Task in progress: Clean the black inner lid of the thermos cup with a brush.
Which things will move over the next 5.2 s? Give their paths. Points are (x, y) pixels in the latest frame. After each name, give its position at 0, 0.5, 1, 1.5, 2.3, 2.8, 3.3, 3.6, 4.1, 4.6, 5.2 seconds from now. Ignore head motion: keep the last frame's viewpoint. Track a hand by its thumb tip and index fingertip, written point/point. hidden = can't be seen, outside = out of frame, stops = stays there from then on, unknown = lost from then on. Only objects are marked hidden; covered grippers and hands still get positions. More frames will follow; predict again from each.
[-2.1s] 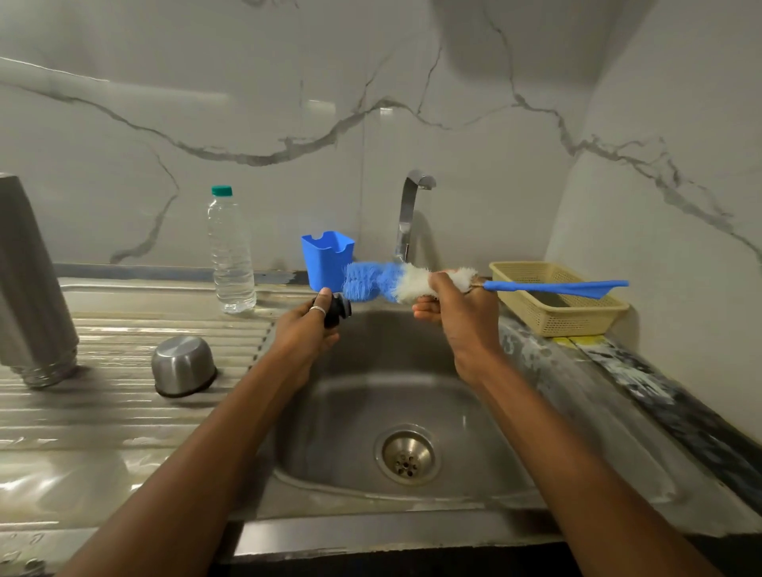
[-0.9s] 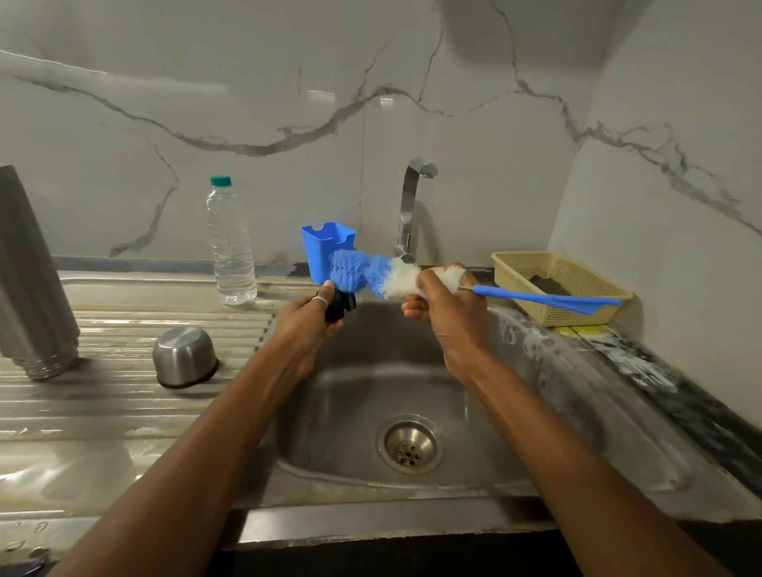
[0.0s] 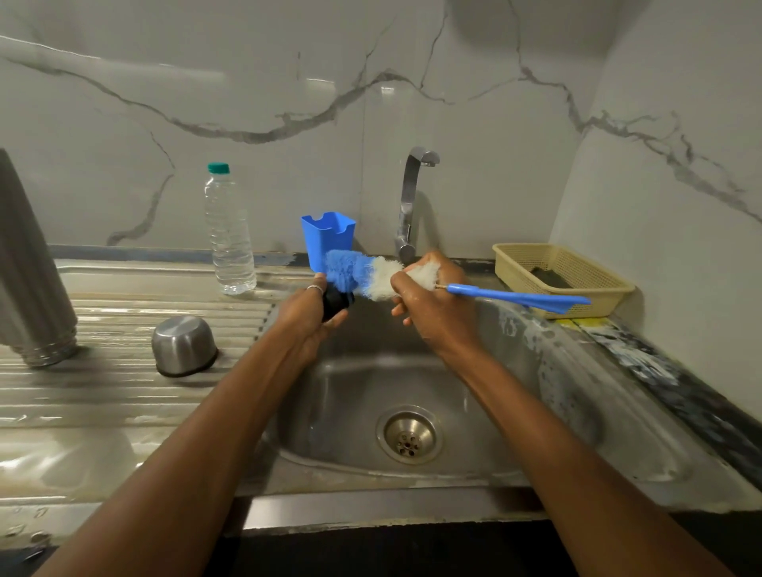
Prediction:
black thermos inner lid: (336, 301) (343, 292) (347, 292) (351, 299) (349, 301) (359, 301) (356, 304) (360, 306) (356, 299) (349, 303) (350, 311)
blue and white bottle brush: (442, 285) (451, 283) (452, 277) (455, 279) (459, 274) (439, 283) (451, 277) (451, 274) (452, 270) (461, 264) (458, 271)
left hand: (323, 274)/(329, 282) (351, 282)/(348, 289) (346, 274)/(346, 285) (349, 279)/(347, 292) (346, 280)/(340, 295) (357, 281)/(350, 296) (353, 280)/(351, 296) (356, 286)/(356, 297) (359, 289)/(357, 297) (349, 284)/(342, 299) (351, 290)/(345, 304)
right hand: (398, 277)/(405, 279) (413, 272)/(417, 274) (411, 264)/(417, 268) (417, 267)/(422, 271) (415, 262)/(423, 270) (405, 274)/(412, 277) (414, 268)/(421, 271) (415, 267)/(420, 272) (412, 263)/(421, 268) (418, 257)/(425, 266) (418, 266)/(421, 274)

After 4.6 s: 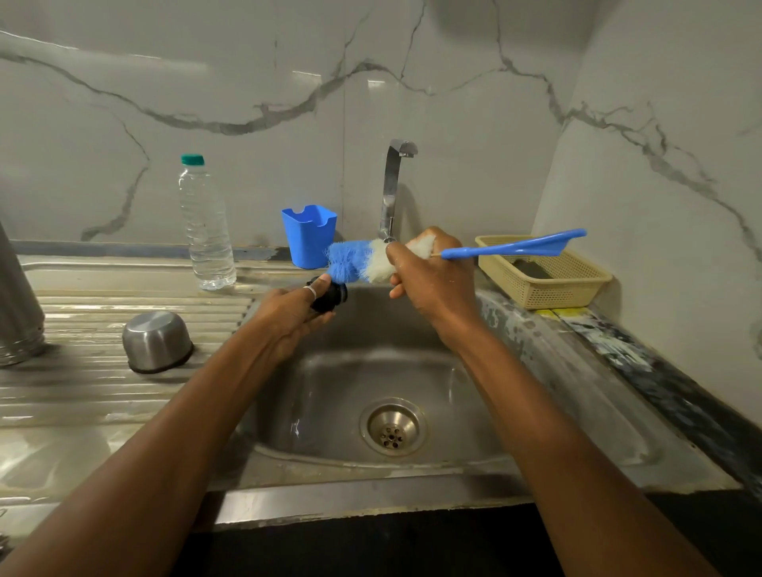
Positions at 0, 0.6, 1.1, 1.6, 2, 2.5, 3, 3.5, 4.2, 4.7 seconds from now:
black thermos inner lid: (330, 296) (331, 304) (342, 306) (333, 305) (338, 311) (336, 307) (336, 310) (343, 312) (333, 310) (340, 307)
blue and white bottle brush: (439, 255) (436, 262) (422, 275) (435, 259) (426, 270) (442, 258) (441, 256) (423, 272) (436, 263) (425, 270)
left hand: (329, 277)/(323, 293) (332, 283)/(326, 297) (342, 286)/(333, 302) (335, 283)/(327, 300) (338, 289)/(330, 304) (339, 285)/(330, 301) (340, 288)/(329, 302) (345, 290)/(333, 308) (341, 297)/(332, 301) (346, 290)/(338, 300)
right hand: (395, 248)/(403, 257) (397, 257)/(400, 265) (387, 269)/(393, 277) (394, 257)/(400, 265) (388, 267)/(392, 274) (399, 256)/(404, 265) (402, 257)/(404, 266) (387, 272)/(391, 278) (397, 261)/(400, 266) (388, 268)/(388, 274)

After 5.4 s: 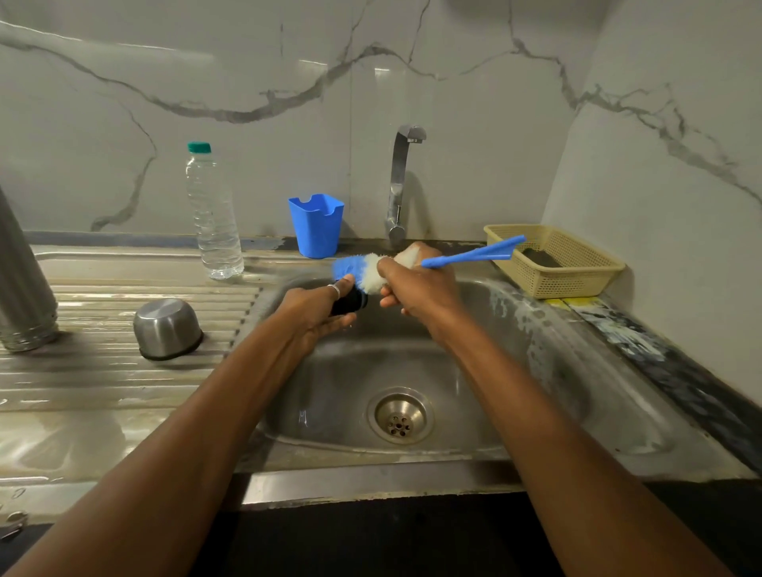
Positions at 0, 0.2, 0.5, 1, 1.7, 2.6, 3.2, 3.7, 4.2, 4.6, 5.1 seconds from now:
blue and white bottle brush: (419, 263) (447, 236) (443, 237) (418, 259) (411, 267) (432, 252) (434, 253) (426, 262) (450, 243) (452, 240) (420, 263)
left hand: (354, 276)/(346, 293) (343, 272)/(334, 286) (343, 271)/(335, 287) (353, 270)/(349, 285) (353, 277)/(346, 291) (341, 277)/(340, 283) (355, 301)/(348, 290) (355, 281)/(351, 295) (341, 275)/(337, 289) (344, 276)/(340, 289) (354, 280)/(350, 298)
right hand: (383, 263)/(386, 269) (402, 240)/(405, 248) (400, 241)/(403, 249) (382, 259)/(386, 267) (378, 268)/(384, 271) (392, 250)/(395, 257) (395, 249)/(400, 253) (390, 256)/(394, 263) (408, 242)/(408, 250) (407, 242)/(409, 251) (386, 263)/(395, 270)

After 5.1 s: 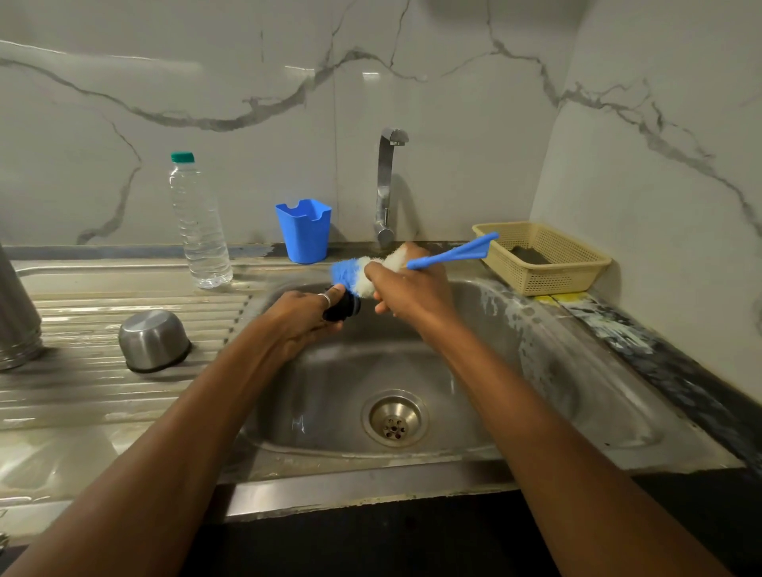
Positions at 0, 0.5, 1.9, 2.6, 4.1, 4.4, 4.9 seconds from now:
black thermos inner lid: (342, 306) (334, 300) (344, 309) (336, 298) (329, 302) stops
blue and white bottle brush: (406, 265) (435, 237) (420, 251) (429, 241) (422, 243) (435, 236) (412, 255)
left hand: (342, 284)/(340, 302) (335, 279)/(330, 294) (344, 288)/(338, 305) (340, 288)/(337, 293) (327, 273)/(328, 288) (324, 270)/(325, 289) (327, 271)/(330, 284)
right hand: (372, 266)/(381, 273) (392, 242)/(396, 251) (384, 256)/(390, 264) (386, 240)/(394, 249) (379, 248)/(384, 260) (390, 240)/(393, 251) (376, 259)/(375, 267)

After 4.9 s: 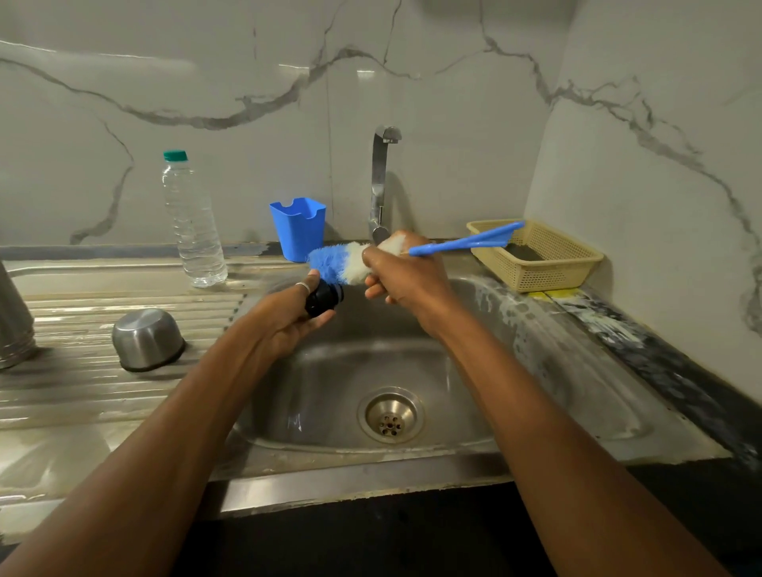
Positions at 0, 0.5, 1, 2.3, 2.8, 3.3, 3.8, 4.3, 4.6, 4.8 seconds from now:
black thermos inner lid: (324, 297) (323, 266) (332, 270) (316, 263) (313, 268) (316, 268) (327, 270) (330, 273) (315, 282) (329, 288)
blue and white bottle brush: (406, 252) (437, 244) (422, 252) (425, 244) (429, 248) (426, 246) (434, 249) (431, 250) (433, 248) (420, 252)
left hand: (322, 269)/(325, 282) (313, 257)/(320, 264) (320, 261)/(325, 270) (314, 259)/(314, 258) (323, 277)/(316, 267) (322, 285)/(319, 269) (328, 290)/(325, 267) (333, 291)/(334, 274) (315, 287)/(301, 287) (325, 294)/(318, 292)
right hand: (370, 256)/(369, 264) (394, 234)/(395, 241) (384, 241)/(390, 248) (381, 234)/(384, 234) (386, 241)/(387, 244) (381, 242)/(380, 242) (390, 242)/(390, 243) (384, 244)/(385, 246) (384, 246)/(383, 247) (373, 254)/(374, 253)

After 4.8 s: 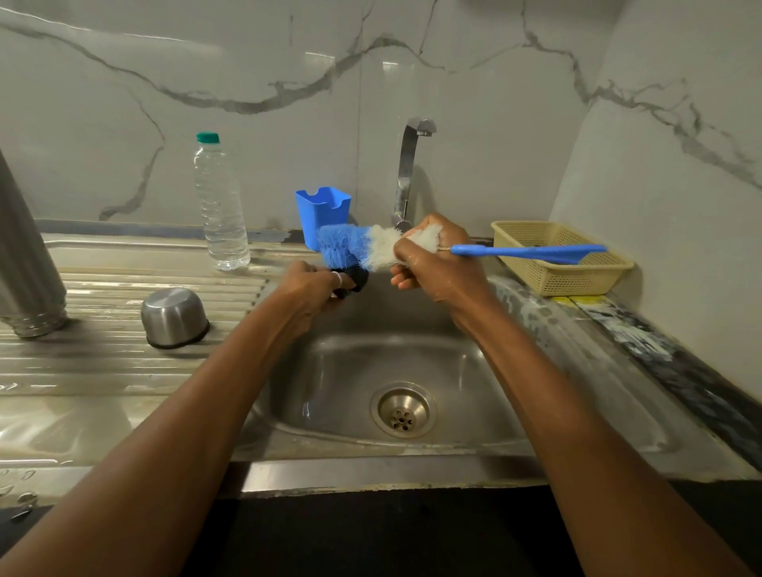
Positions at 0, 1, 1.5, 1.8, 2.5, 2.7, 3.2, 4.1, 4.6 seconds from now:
black thermos inner lid: (351, 280) (365, 291) (360, 288) (365, 290) (349, 264) (348, 263) (341, 255) (348, 262) (343, 272)
blue and white bottle brush: (449, 249) (460, 245) (468, 236) (470, 235) (486, 245) (488, 242) (479, 236) (450, 244) (470, 216)
left hand: (347, 285)/(340, 282) (357, 301)/(354, 299) (351, 300)/(353, 296) (358, 302)/(356, 294) (342, 281)/(342, 270) (342, 274)/(345, 270) (335, 266)/(338, 263) (342, 269)/(343, 267) (335, 288)/(336, 261)
right hand: (401, 248)/(402, 247) (413, 246)/(412, 248) (417, 237)/(420, 242) (419, 238)/(421, 244) (439, 249)/(435, 255) (437, 247)/(441, 249) (428, 242)/(428, 252) (412, 258)/(417, 260) (424, 238)/(429, 245)

